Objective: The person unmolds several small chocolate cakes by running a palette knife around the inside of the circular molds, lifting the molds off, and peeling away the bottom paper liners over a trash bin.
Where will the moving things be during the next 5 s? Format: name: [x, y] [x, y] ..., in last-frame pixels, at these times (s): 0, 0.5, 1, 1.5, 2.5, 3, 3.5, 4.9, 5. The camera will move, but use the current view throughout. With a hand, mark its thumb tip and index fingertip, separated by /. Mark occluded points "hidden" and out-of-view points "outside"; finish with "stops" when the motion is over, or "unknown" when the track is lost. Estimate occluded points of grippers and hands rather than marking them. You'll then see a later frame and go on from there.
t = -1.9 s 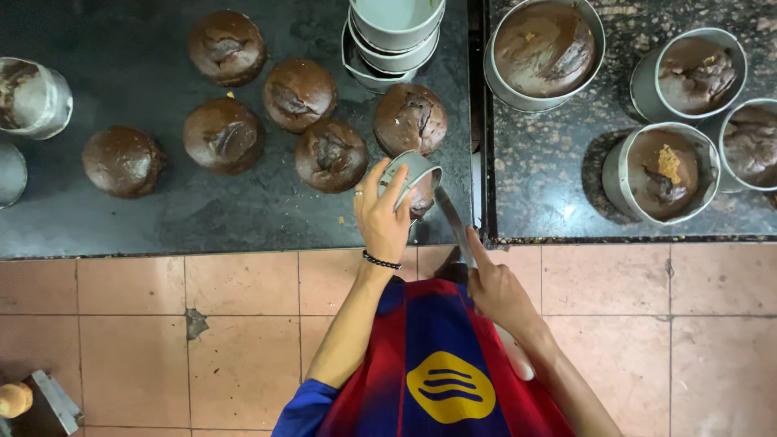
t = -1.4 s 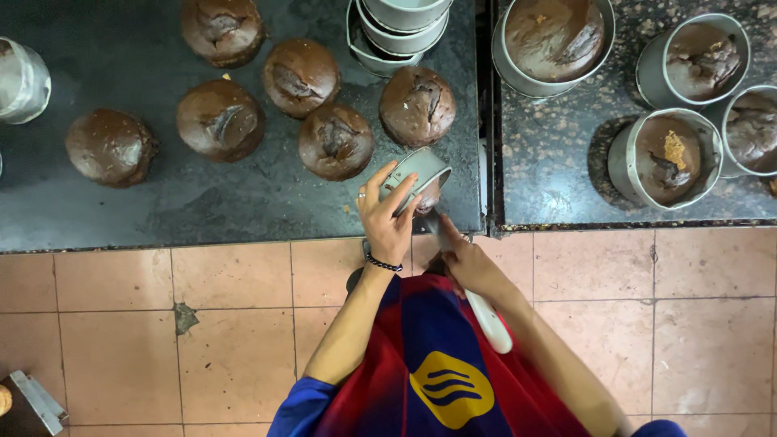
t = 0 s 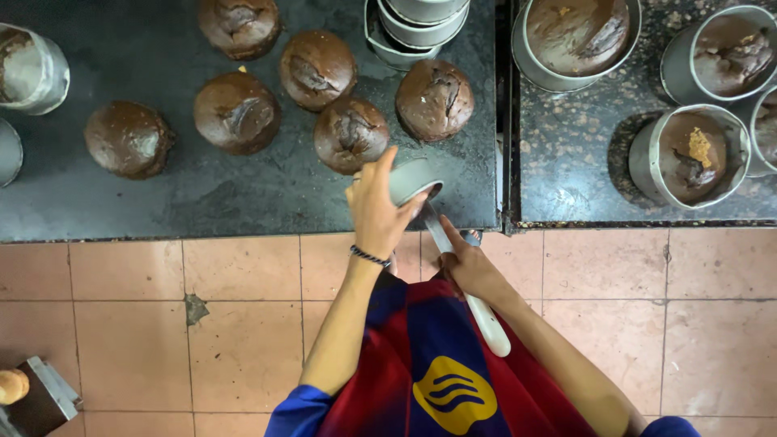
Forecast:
palette knife with white handle: [461, 272] [453, 275] [459, 278] [600, 208] [605, 136] stops
small round metal cake tin: [413, 185] [409, 175] [422, 184] [450, 195] [445, 186] [446, 192] [446, 191] [221, 205] [194, 200]
small chocolate cake: [432, 192] [416, 186] [433, 192] hidden hidden hidden hidden [298, 204] [298, 204]
left hand: [421, 199]/[393, 158] [398, 190]/[365, 164] [412, 192]/[387, 164] [453, 230]/[461, 211] [421, 187]/[411, 170] [420, 192]/[402, 162] [424, 192]/[403, 165] [264, 251]/[265, 241] [244, 247]/[241, 233]
right hand: [447, 258]/[443, 215] [432, 262]/[422, 229] [436, 258]/[416, 237] [587, 209]/[596, 178] [483, 184]/[482, 174] [484, 196]/[492, 176] [480, 196]/[490, 176] [299, 184]/[296, 171] [274, 187]/[273, 173]

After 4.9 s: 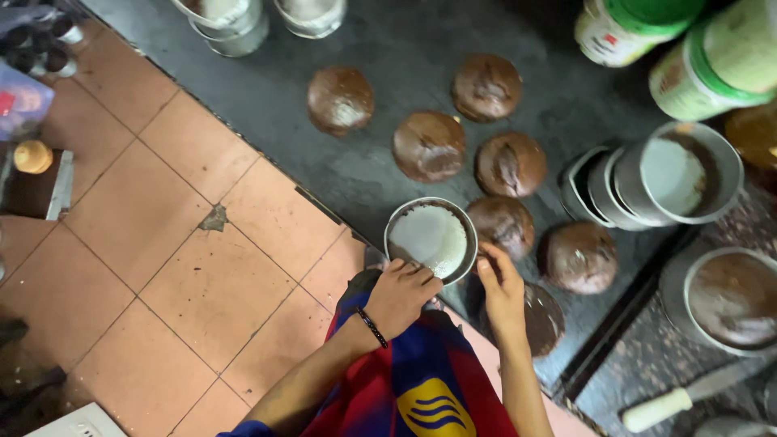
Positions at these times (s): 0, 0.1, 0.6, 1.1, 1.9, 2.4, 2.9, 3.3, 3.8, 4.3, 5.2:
small round metal cake tin: [430, 240] [414, 222] [343, 50] [323, 37] [323, 37] [323, 37] hidden hidden hidden hidden hidden
small chocolate cake: [534, 319] [534, 319] [534, 319] [534, 319] [582, 355] outside outside outside outside outside outside
brown paper liner: [534, 319] [534, 319] [534, 319] [534, 319] [586, 358] outside outside outside outside hidden hidden
left hand: [423, 295]/[432, 288] [412, 280]/[421, 269] [352, 100]/[357, 97] [375, 91]/[383, 85] [517, 296]/[528, 298] [524, 340]/[543, 372] outside outside outside outside outside
right hand: [483, 261]/[481, 247] [465, 250]/[465, 235] [408, 171]/[410, 151] [477, 276]/[477, 269] [560, 359]/[577, 348] outside outside outside outside outside outside

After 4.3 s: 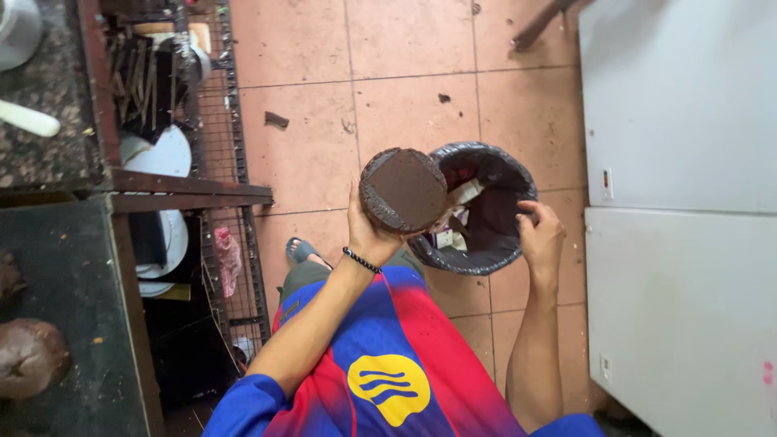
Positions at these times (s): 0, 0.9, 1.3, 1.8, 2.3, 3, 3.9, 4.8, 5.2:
palette knife with white handle: [10, 113] [10, 113] outside [49, 69] [44, 21] [152, 91] [184, 133] [189, 138] [181, 143]
small chocolate cake: [403, 191] [68, 263] [63, 298] stops
large round metal cake tin: [15, 30] [15, 30] [15, 30] outside [44, 148] [99, 123] [100, 117] [107, 126] [97, 117]
left hand: [352, 181]/[397, 170] [120, 257]/[44, 255] [104, 213]/[47, 210] outside outside outside [5, 118]/outside outside [9, 121]/outside
right hand: [521, 217]/[522, 206] [199, 196]/[187, 186] [82, 122]/[36, 87] [109, 87]/[62, 61] [86, 46]/[73, 36] [150, 95]/[107, 66] [143, 140]/[117, 121] [137, 140]/[109, 117] [117, 148]/[104, 148]

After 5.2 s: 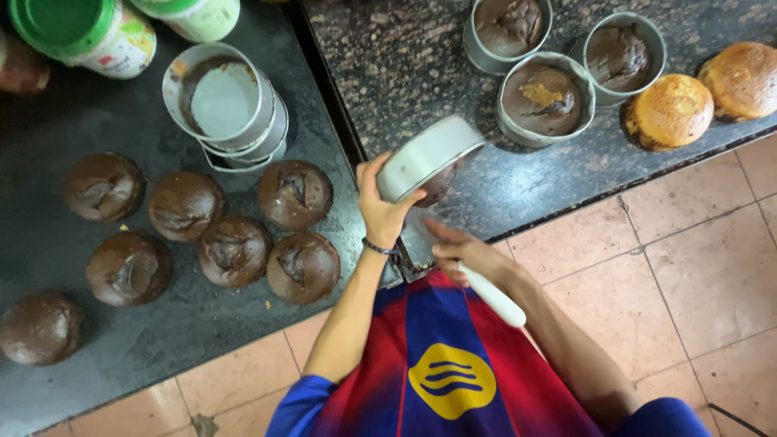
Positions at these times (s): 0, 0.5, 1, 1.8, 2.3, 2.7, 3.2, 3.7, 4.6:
palette knife with white handle: [454, 260] [460, 259] [453, 275] [455, 262] [455, 270] [528, 244] [446, 121] stops
large round metal cake tin: [430, 160] [418, 168] [424, 170] [413, 162] [416, 166] [395, 151] [430, 184] [425, 169] [404, 173]
large chocolate cake: [437, 183] [423, 190] [438, 189] [424, 172] [428, 190] [413, 175] hidden hidden hidden
left hand: [426, 196]/[386, 159] [418, 181]/[379, 143] [415, 196]/[374, 161] [405, 188]/[360, 155] [414, 202]/[375, 170] [403, 195]/[359, 175] [445, 240]/[450, 219] [392, 188]/[376, 169] [382, 186]/[363, 171]
right hand: [437, 252]/[425, 222] [448, 250]/[448, 208] [436, 264]/[432, 231] [443, 254]/[444, 218] [429, 256]/[407, 235] [518, 244]/[512, 198] [462, 173]/[458, 166] [476, 169]/[477, 157] [454, 185]/[456, 172]

